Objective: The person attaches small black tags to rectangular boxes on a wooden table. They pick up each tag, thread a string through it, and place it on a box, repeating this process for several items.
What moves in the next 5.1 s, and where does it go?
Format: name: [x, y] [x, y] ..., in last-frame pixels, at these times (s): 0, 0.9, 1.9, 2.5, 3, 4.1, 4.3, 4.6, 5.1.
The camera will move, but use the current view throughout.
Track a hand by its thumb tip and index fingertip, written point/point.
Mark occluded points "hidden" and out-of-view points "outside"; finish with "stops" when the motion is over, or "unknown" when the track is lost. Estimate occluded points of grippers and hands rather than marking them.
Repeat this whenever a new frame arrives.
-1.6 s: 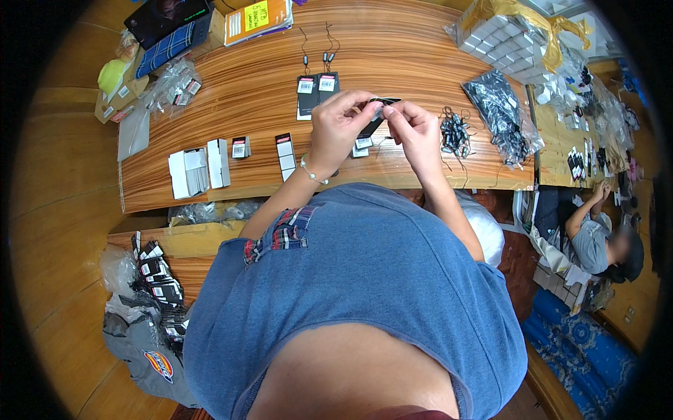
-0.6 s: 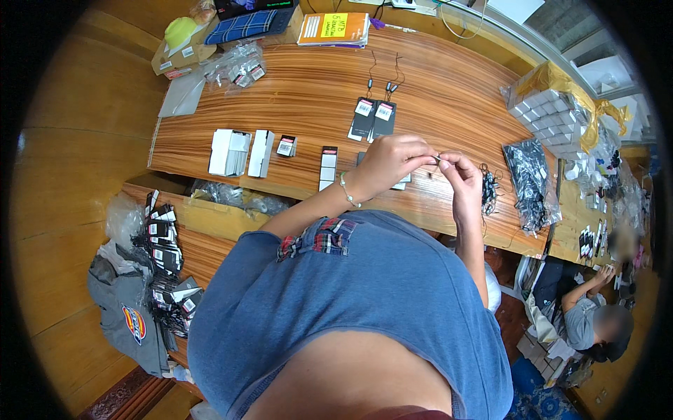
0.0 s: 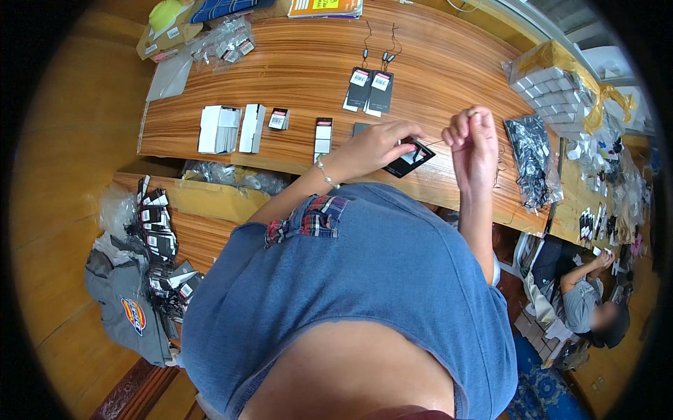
black hang tag with barcode label: [408, 159] [395, 144] [400, 153] [404, 154] [386, 146] [390, 173] [387, 146] [378, 166] [385, 136]
long white label tag: [323, 139] [321, 140] [401, 122] [403, 123] [402, 122] [397, 128] [399, 125] [400, 122] [402, 117]
black string with plastic seal: [434, 143] [411, 128] [416, 121] [410, 129] [391, 143] [383, 167] [389, 141] [395, 139] [405, 121]
left hand: [414, 153]/[425, 133] [323, 130]/[320, 114] [400, 129]/[404, 118] [394, 131]/[398, 124] [389, 131]/[396, 124] [379, 126]/[392, 125] [385, 124]/[394, 121] [390, 122]/[397, 117] [389, 119]/[399, 115]
right hand: [480, 116]/[473, 116] [421, 121]/[417, 116] [416, 122]/[421, 120] [413, 126]/[419, 121] [407, 124]/[407, 113] [403, 130]/[404, 117] [408, 128]/[408, 115] [405, 128]/[406, 113] [414, 122]/[419, 107]

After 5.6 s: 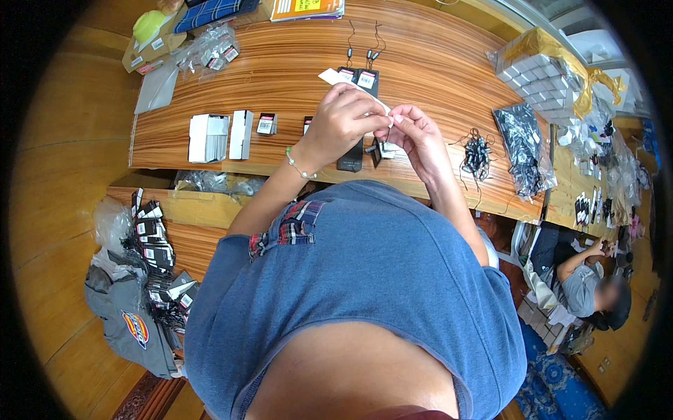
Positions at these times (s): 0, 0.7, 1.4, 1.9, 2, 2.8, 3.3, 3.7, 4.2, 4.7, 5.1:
black hang tag with barcode label: [374, 153] [399, 132] [397, 128] [385, 135] [386, 144] [378, 157] [365, 135] [378, 137] [372, 136] [341, 92] [345, 90]
long white label tag: [352, 88] [361, 132] [370, 110] [379, 116] [380, 119] [377, 134] [357, 135] [376, 146] [355, 165] [331, 115] [338, 112]
black string with plastic seal: [371, 147] [412, 110] [413, 113] [398, 120] [398, 122] [387, 135] [385, 111] [408, 103] [404, 89] [365, 49] [357, 47]
left hand: [377, 124]/[385, 120] [372, 112]/[372, 112] [386, 112]/[383, 102] [389, 124]/[386, 118] [387, 127]/[384, 121] [379, 147]/[379, 146] [385, 119]/[378, 105] [383, 111]/[392, 99] [382, 117]/[389, 100] [347, 78]/[349, 67] [347, 79]/[347, 67]
right hand: [397, 115]/[391, 113] [456, 92]/[451, 88] [447, 99]/[439, 91] [402, 122]/[404, 110] [400, 124]/[402, 114] [390, 143]/[390, 130] [386, 121]/[379, 122] [418, 94]/[400, 101] [411, 80]/[397, 84] [388, 19]/[377, 26] [372, 5]/[363, 13]

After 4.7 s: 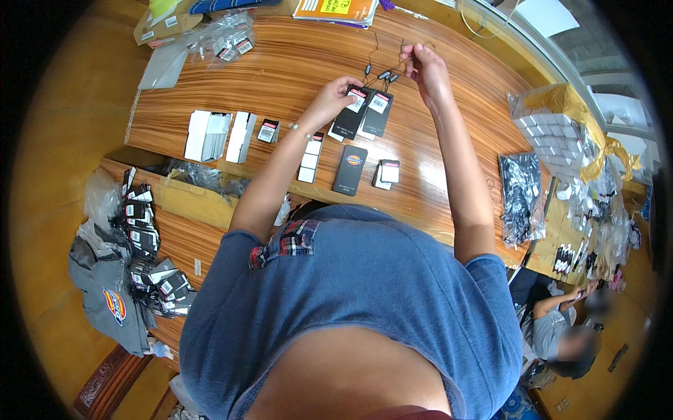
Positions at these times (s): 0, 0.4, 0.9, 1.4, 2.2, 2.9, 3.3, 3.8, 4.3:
long white label tag: [335, 134] [343, 128] stops
black string with plastic seal: [385, 75] [377, 65] [371, 72] stops
black hang tag with logo: [349, 170] [349, 170] [349, 170] [349, 170] [349, 166] [369, 169] [378, 171] [382, 177] [424, 203]
small barcode tag: [390, 171] [390, 171] [390, 171] [390, 171] [393, 171] [380, 163] [389, 167] [395, 173] [439, 208]
black string with plastic seal: hidden hidden hidden hidden hidden hidden [461, 210] [476, 209] [486, 195]
left hand: [360, 98]/[364, 86] [359, 95]/[361, 82] [356, 119]/[347, 100] [349, 145]/[345, 121] [350, 162]/[354, 139] [372, 160]/[376, 143] [382, 163]/[386, 148] [390, 167]/[396, 154] [433, 199]/[445, 192]
right hand: [417, 45]/[403, 50] [403, 23]/[391, 29] [380, 31]/[374, 37] [429, 64]/[434, 54] [396, 172]/[399, 160] [433, 179]/[435, 175] [457, 210]/[460, 208] [475, 203]/[475, 202] [494, 198]/[497, 186]

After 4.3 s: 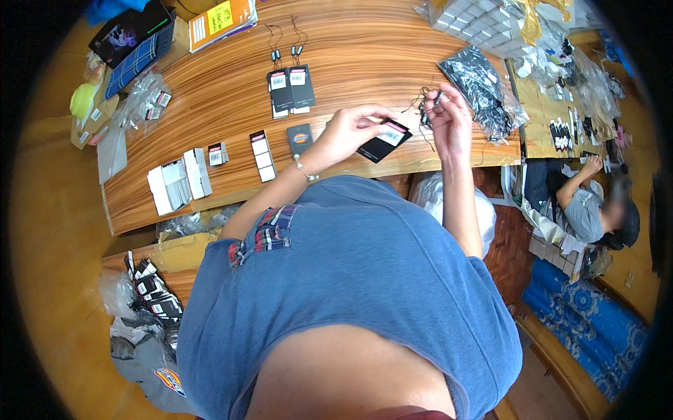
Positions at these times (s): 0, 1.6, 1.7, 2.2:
black hang tag with logo: [383, 141] [351, 112] stops
small barcode tag: [391, 133] [356, 101] stops
black string with plastic seal: [436, 100] [405, 92] [393, 96] [382, 106]
left hand: [385, 129]/[393, 118] [352, 100]/[354, 83] stops
right hand: [445, 98]/[442, 86] [409, 84]/[411, 78] [399, 88]/[401, 82] [369, 98]/[375, 94]

